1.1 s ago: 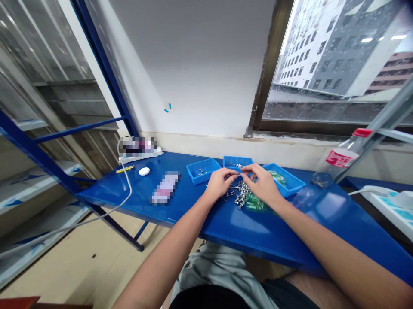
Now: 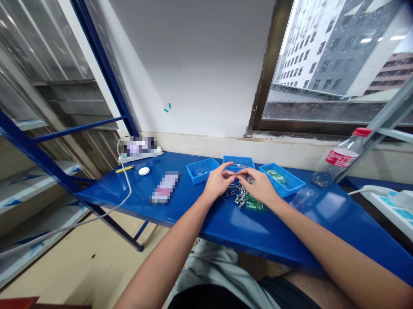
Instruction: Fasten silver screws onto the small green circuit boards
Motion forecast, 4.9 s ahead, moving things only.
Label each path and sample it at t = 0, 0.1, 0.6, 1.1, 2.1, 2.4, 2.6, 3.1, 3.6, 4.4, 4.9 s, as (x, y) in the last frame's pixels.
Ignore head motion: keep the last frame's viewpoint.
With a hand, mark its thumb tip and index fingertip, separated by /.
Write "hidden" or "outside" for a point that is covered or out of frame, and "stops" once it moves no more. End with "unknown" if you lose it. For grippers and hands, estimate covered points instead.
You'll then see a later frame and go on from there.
left hand: (235, 179)/(235, 164) (235, 180)/(236, 166) (237, 175)/(232, 164) (237, 174)/(235, 167) (233, 180)/(237, 177) (237, 174)/(235, 171) (239, 175)/(236, 171) (238, 177)/(237, 173) (237, 184)/(240, 171) (236, 169)/(239, 171) (240, 174)/(239, 176)

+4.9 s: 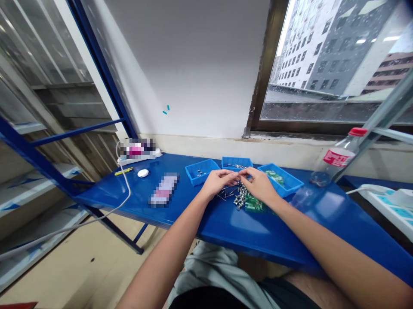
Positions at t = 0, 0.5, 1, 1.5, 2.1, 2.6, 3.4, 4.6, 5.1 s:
left hand: (239, 175)/(238, 177) (238, 183)/(232, 179) (236, 176)/(231, 170) (238, 176)/(238, 177) (235, 188)/(239, 185) (232, 180)/(236, 178) (239, 176)/(239, 173) (236, 175)/(234, 167) (239, 178)/(241, 176)
right hand: (241, 178)/(239, 177) (237, 178)/(235, 179) (238, 177)/(235, 179) (239, 174)/(240, 177) (240, 166)/(240, 171) (240, 173)/(240, 174) (241, 178)/(239, 175) (236, 179)/(235, 180) (239, 172)/(238, 175)

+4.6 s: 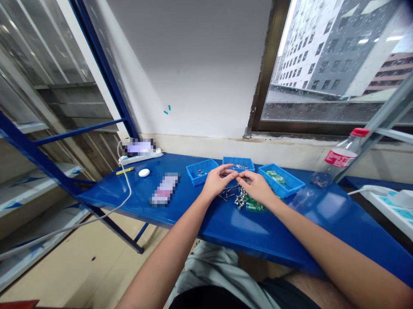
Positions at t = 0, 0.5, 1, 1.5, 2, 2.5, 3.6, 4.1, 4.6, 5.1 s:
silver screw: (237, 175) (239, 173) (242, 168) (240, 170) (236, 176) (238, 174) (235, 174) (242, 166) (240, 173) (239, 176)
left hand: (237, 175)/(235, 167) (240, 178)/(241, 176) (236, 189)/(240, 185) (235, 187)/(238, 186) (232, 179)/(234, 174) (237, 174)/(236, 167) (235, 172)/(228, 167) (242, 188)/(242, 182) (238, 189)/(240, 188) (235, 189)/(239, 188)
right hand: (237, 179)/(235, 180) (240, 172)/(239, 175) (243, 164)/(242, 173) (240, 171)/(240, 179) (241, 179)/(238, 179) (242, 181)/(237, 174) (237, 179)/(235, 182) (241, 167)/(240, 175) (239, 174)/(239, 181) (239, 176)/(239, 182)

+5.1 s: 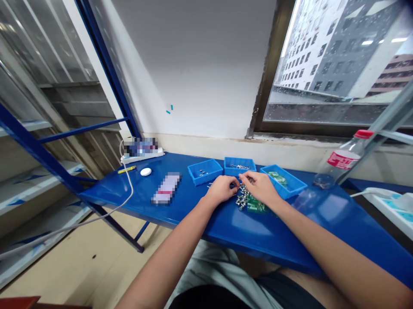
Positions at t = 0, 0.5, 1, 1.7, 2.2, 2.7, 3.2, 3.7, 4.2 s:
left hand: (237, 189)/(240, 188) (236, 187)/(240, 186) (236, 180)/(238, 176) (233, 182)/(237, 178) (239, 178)/(239, 179) (234, 183)/(238, 179) (239, 178)/(241, 179) (234, 182)/(238, 177) (235, 178)/(236, 171)

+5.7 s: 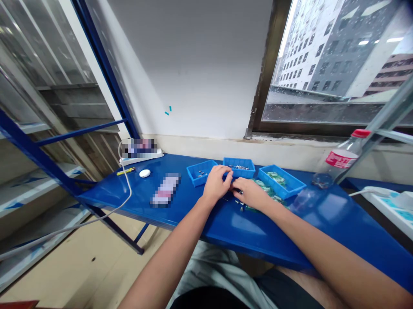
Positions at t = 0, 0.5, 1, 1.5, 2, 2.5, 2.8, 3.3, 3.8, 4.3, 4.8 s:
silver screw: hidden (234, 180) (237, 177) (236, 178) (237, 175) (240, 177) (235, 177) (237, 176) (241, 168) (240, 171) (238, 174)
left hand: (232, 173)/(234, 173) (232, 172)/(234, 173) (237, 176)/(237, 173) (236, 183)/(232, 179) (238, 176)/(232, 168) (241, 179)/(241, 176) (236, 180)/(233, 174) (237, 174)/(231, 166) (236, 188)/(242, 182) (237, 187)/(242, 187) (238, 175)/(234, 166)
right hand: (235, 192)/(232, 194) (239, 183)/(235, 181) (240, 179)/(237, 178) (238, 180)/(238, 177) (239, 181)/(236, 167) (242, 180)/(239, 178) (238, 178)/(237, 178) (239, 178)/(238, 181) (244, 167)/(243, 176) (242, 170)/(241, 180) (240, 179)/(236, 168)

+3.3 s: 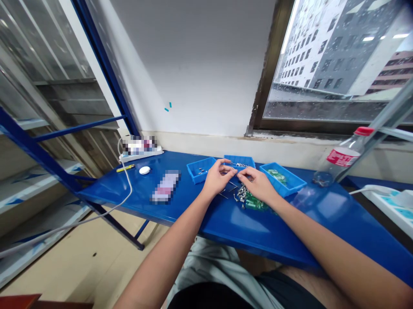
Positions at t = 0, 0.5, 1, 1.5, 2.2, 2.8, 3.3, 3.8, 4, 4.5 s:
silver screw: (237, 173) (241, 166) (240, 168) (238, 171) (238, 174) (238, 174) (238, 174) (237, 173) hidden hidden
left hand: (237, 172)/(232, 164) (236, 185)/(242, 179) (237, 185)/(242, 185) (238, 172)/(234, 164) (241, 176)/(240, 175) (236, 177)/(236, 169) (238, 179)/(239, 176) (237, 176)/(233, 163) (230, 170)/(230, 162) (217, 168)/(222, 168)
right hand: (239, 175)/(238, 178) (244, 164)/(243, 174) (242, 167)/(241, 177) (240, 176)/(236, 165) (241, 177)/(239, 176) (240, 178)/(238, 173) (240, 176)/(239, 174) (239, 174)/(240, 172) (239, 175)/(237, 173) (232, 191)/(225, 189)

